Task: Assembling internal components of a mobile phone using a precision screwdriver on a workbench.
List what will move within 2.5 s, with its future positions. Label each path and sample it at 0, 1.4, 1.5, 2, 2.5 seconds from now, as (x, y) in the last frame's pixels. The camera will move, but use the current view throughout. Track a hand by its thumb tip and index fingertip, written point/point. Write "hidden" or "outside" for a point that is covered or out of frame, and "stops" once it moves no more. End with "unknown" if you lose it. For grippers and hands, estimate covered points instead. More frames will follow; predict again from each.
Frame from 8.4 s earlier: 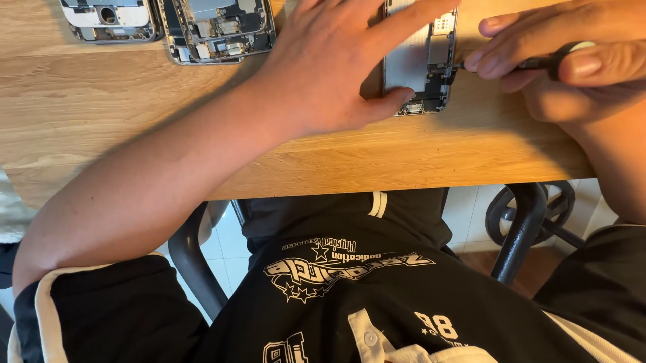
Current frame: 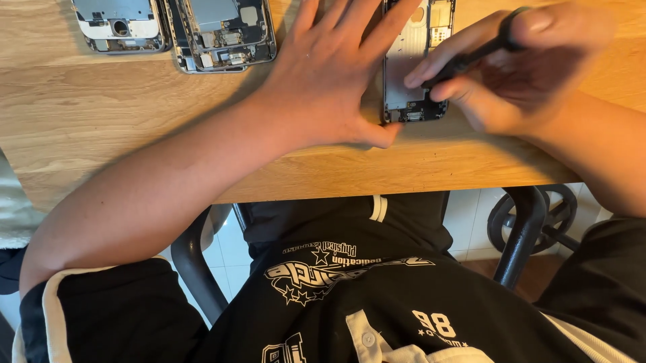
black precision screwdriver: (466, 61) (449, 110) (441, 110) (447, 116) (455, 125)
left hand: (399, 137)/outside (399, 144)/outside (406, 143)/outside (403, 143)/outside (385, 124)/outside
right hand: (440, 91)/(524, 3) (443, 148)/(463, 115) (437, 147)/(468, 115) (480, 132)/(459, 118) (483, 156)/(428, 115)

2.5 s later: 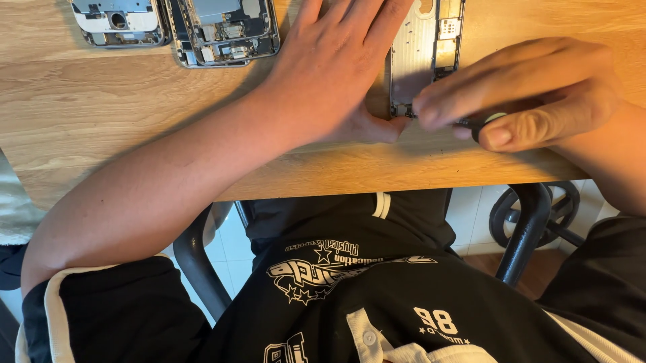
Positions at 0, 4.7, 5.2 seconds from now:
open phone chassis with exposed logic board: (426, 52) (425, 39) (424, 39)
black precision screwdriver: (466, 121) hidden (517, 10)
left hand: (390, 119)/outside (424, 127)/outside (415, 120)/outside

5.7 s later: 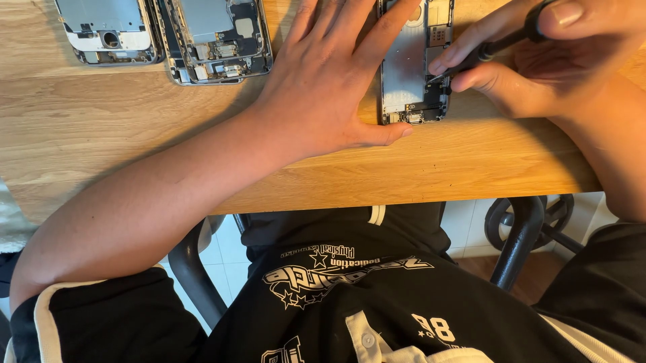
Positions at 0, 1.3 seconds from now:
black precision screwdriver: (490, 48) (491, 86)
right hand: (458, 90)/(545, 16) (546, 96)/(477, 61)

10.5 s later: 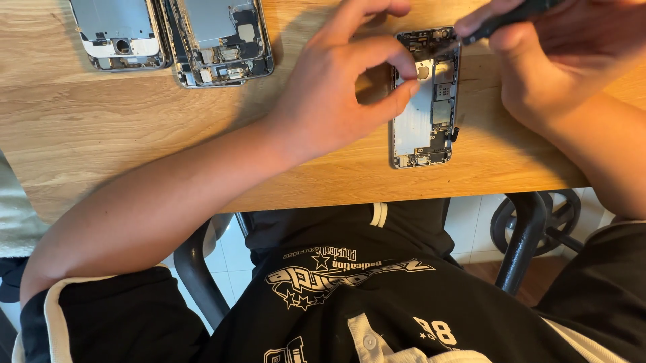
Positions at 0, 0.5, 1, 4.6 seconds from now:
black precision screwdriver: (505, 19) (514, 34) (513, 35) (463, 44)
left hand: (418, 92)/(408, 82) (419, 79)/(418, 75) (419, 82)/(422, 73) (411, 127)/(411, 25)
right hand: (498, 38)/outside (461, 43)/(452, 49) (465, 50)/(448, 54) (486, 71)/(489, 42)

